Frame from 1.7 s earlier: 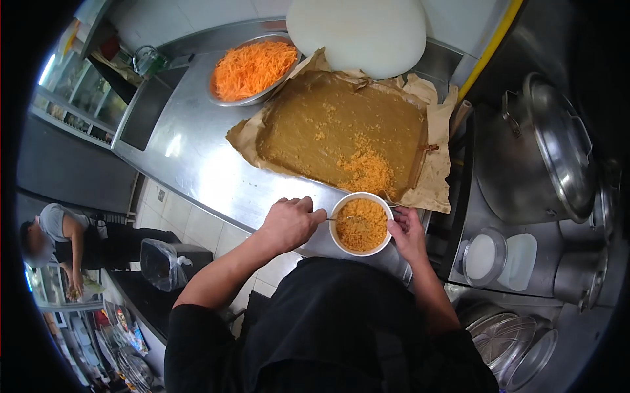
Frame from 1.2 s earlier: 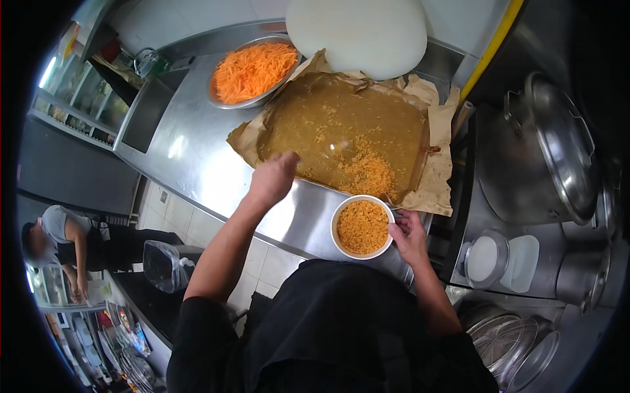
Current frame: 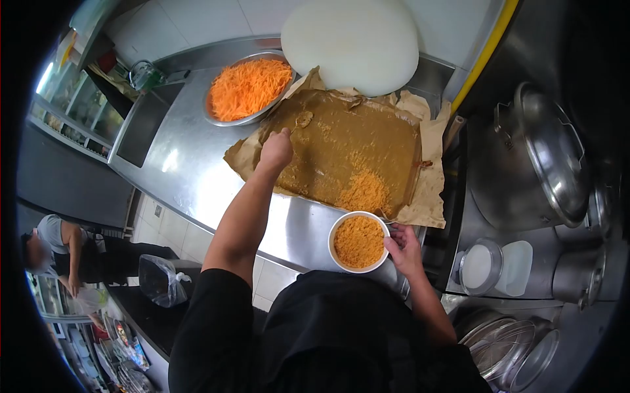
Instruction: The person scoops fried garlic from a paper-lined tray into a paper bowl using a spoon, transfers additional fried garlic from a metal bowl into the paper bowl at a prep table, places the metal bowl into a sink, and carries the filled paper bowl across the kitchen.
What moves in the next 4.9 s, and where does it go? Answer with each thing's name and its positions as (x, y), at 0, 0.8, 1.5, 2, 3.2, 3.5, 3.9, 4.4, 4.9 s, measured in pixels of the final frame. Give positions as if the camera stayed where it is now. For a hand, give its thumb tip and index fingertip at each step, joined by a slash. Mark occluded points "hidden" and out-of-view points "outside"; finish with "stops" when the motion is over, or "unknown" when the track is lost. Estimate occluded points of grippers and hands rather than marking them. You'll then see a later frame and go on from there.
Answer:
metal spoon: (300, 123) (342, 174) (346, 195) (343, 207) (342, 208) (355, 202) (352, 190) (347, 230) (353, 174)
left hand: (283, 140)/(286, 135) (318, 179)/(329, 168) (328, 195)/(334, 191) (313, 210)/(316, 205) (323, 209)/(331, 205) (340, 197)/(345, 195) (325, 192)/(330, 187) (307, 233)/(314, 229) (324, 183)/(328, 177)

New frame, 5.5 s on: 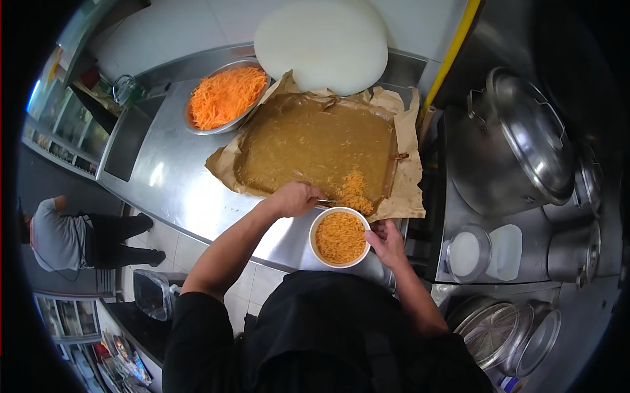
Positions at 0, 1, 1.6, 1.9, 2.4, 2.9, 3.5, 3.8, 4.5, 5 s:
metal spoon: (332, 202) (326, 221) (320, 240) (322, 178) (329, 193) (338, 193) (334, 170) (318, 194) (296, 188) (337, 201)
left hand: (314, 201)/(321, 198) (294, 223)/(298, 220) (287, 232)/(285, 232) (289, 186)/(290, 181) (307, 187)/(315, 182) (319, 187)/(326, 184) (308, 175)/(314, 171) (300, 196)/(305, 191) (277, 197)/(279, 195) (324, 197)/(327, 196)
right hand: (365, 233)/(374, 222) (368, 232)/(374, 220) (364, 235)/(374, 220) (370, 230)/(378, 216) (374, 213)/(378, 208) (373, 212)/(376, 210) (386, 206)/(383, 206) (374, 208)/(376, 211) (373, 209)/(370, 214) (373, 209)/(369, 212)

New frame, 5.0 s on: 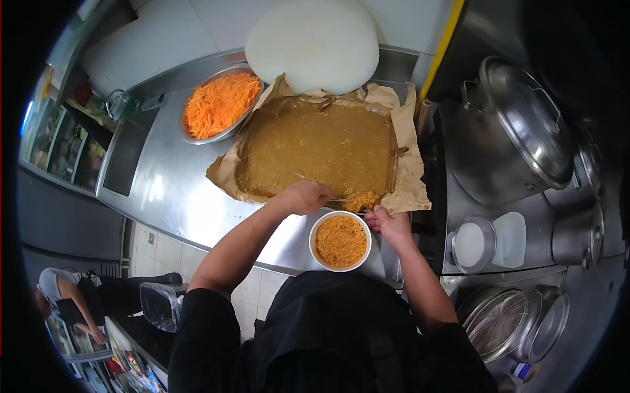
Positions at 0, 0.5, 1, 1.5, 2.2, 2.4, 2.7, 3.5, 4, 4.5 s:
metal spoon: (340, 200) (346, 189) (327, 231) (324, 238) (353, 183) (337, 191) (346, 171) (312, 173) (270, 202) (332, 202)
left hand: (326, 198)/(329, 197) (321, 191)/(325, 188) (295, 236)/(302, 230) (293, 245)/(298, 241) (333, 187)/(341, 180) (313, 190)/(321, 183) (317, 178)/(328, 172) (285, 181)/(292, 177) (251, 210)/(262, 203) (313, 205)/(320, 201)
right hand: (376, 206)/(372, 210) (374, 207)/(373, 209) (379, 203)/(377, 209) (379, 205)/(377, 208) (390, 203)/(385, 204) (391, 202)/(387, 203) (391, 200)/(388, 201) (374, 203)/(372, 217) stops

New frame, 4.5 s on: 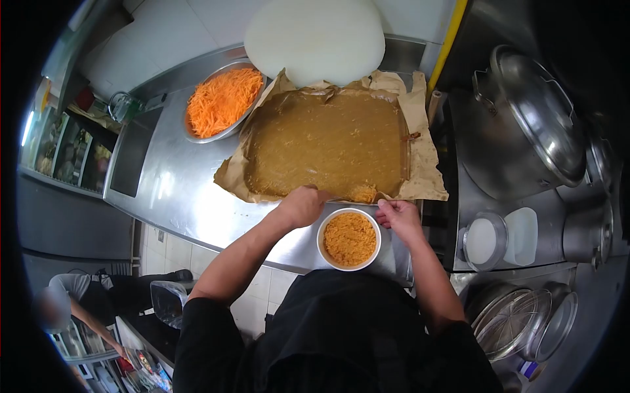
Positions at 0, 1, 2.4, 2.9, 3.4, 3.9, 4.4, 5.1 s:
metal spoon: (340, 199) (347, 208) (346, 170) (366, 193) (353, 197) (320, 240) (220, 273) (163, 341)
white paper bowl: (348, 239) (348, 239) (348, 239) (348, 239) (348, 239) (347, 241) (263, 253) (169, 322)
left hand: (320, 203)/(327, 198) (312, 216)/(318, 210) (317, 185)/(324, 176) (343, 192)/(348, 190) (315, 205)/(319, 199) (292, 261)/(294, 254) (218, 290)/(214, 287) (173, 352)/(171, 350)
right hand: (380, 200)/(378, 210) (401, 193)/(391, 207) (398, 202)/(394, 208) (393, 197)/(390, 207) (379, 235)/(383, 236) (375, 237)/(382, 245) (291, 242)/(301, 249) (166, 308)/(168, 307)

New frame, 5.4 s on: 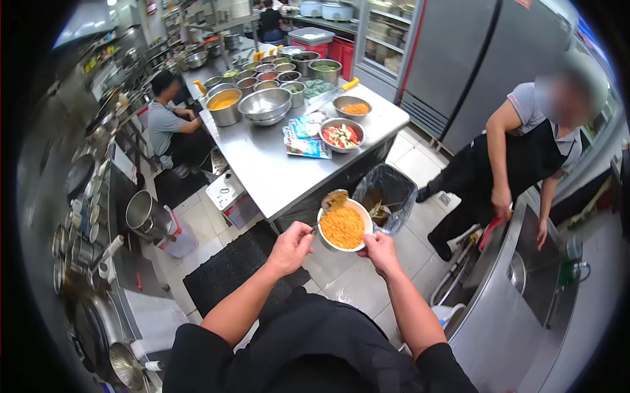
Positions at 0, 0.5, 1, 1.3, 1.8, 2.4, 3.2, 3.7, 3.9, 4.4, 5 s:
metal spoon: (328, 207) (270, 152) (263, 140) (254, 140) (250, 142) (271, 119) (277, 133) (274, 140) (275, 144) (289, 127) (277, 133)
white paper bowl: (345, 225) (288, 173) (285, 157) stops
metal bowl of fried garlic: (352, 107) (352, 107) (352, 107) (352, 107) (349, 103) (310, 109) (290, 131) (290, 125) stops
left hand: (310, 237)/(311, 234) (263, 179)/(265, 177) (252, 161)/(254, 161) (248, 161)/(249, 161) (246, 162)/(247, 162) (253, 137)/(253, 135) (261, 149)/(269, 144) (258, 156)/(266, 147) (255, 161)/(264, 151) (272, 140)/(281, 132) (256, 146)/(267, 138)
right hand: (364, 235)/(364, 243) (301, 177)/(304, 184) (355, 123)/(357, 131) (370, 107)/(371, 117) (364, 105)/(366, 113) (331, 106)/(333, 112) (311, 136)/(314, 136) (312, 132)/(314, 126) (310, 129)/(312, 123) (309, 132)/(312, 132) (309, 130)/(313, 136)

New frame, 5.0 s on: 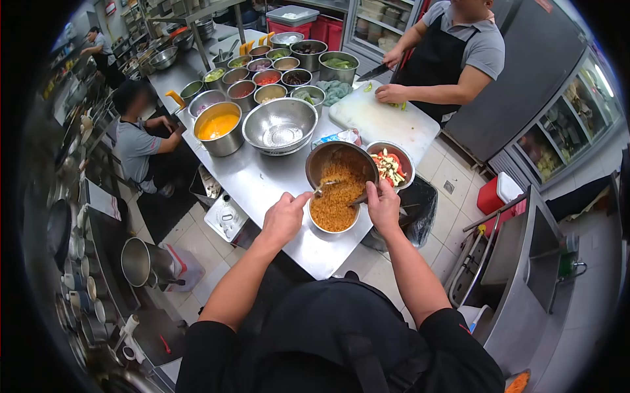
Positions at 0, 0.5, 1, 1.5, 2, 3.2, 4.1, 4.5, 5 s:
metal spoon: (325, 187) (320, 187) (322, 204) (328, 208) (333, 215) (320, 200) (328, 205) (345, 163) (336, 161)
metal bowl of fried garlic: (342, 173) (340, 174) (344, 168) (350, 161) (355, 157) (359, 163) (359, 164) (350, 168) (350, 168)
left hand: (298, 208)/(310, 194) (301, 209)/(308, 198) (297, 226)/(303, 216) (296, 222)/(303, 215) (302, 226)/(312, 220) (294, 214)/(302, 207) (299, 213)/(298, 212) (319, 184)/(331, 171) (308, 187)/(321, 171)

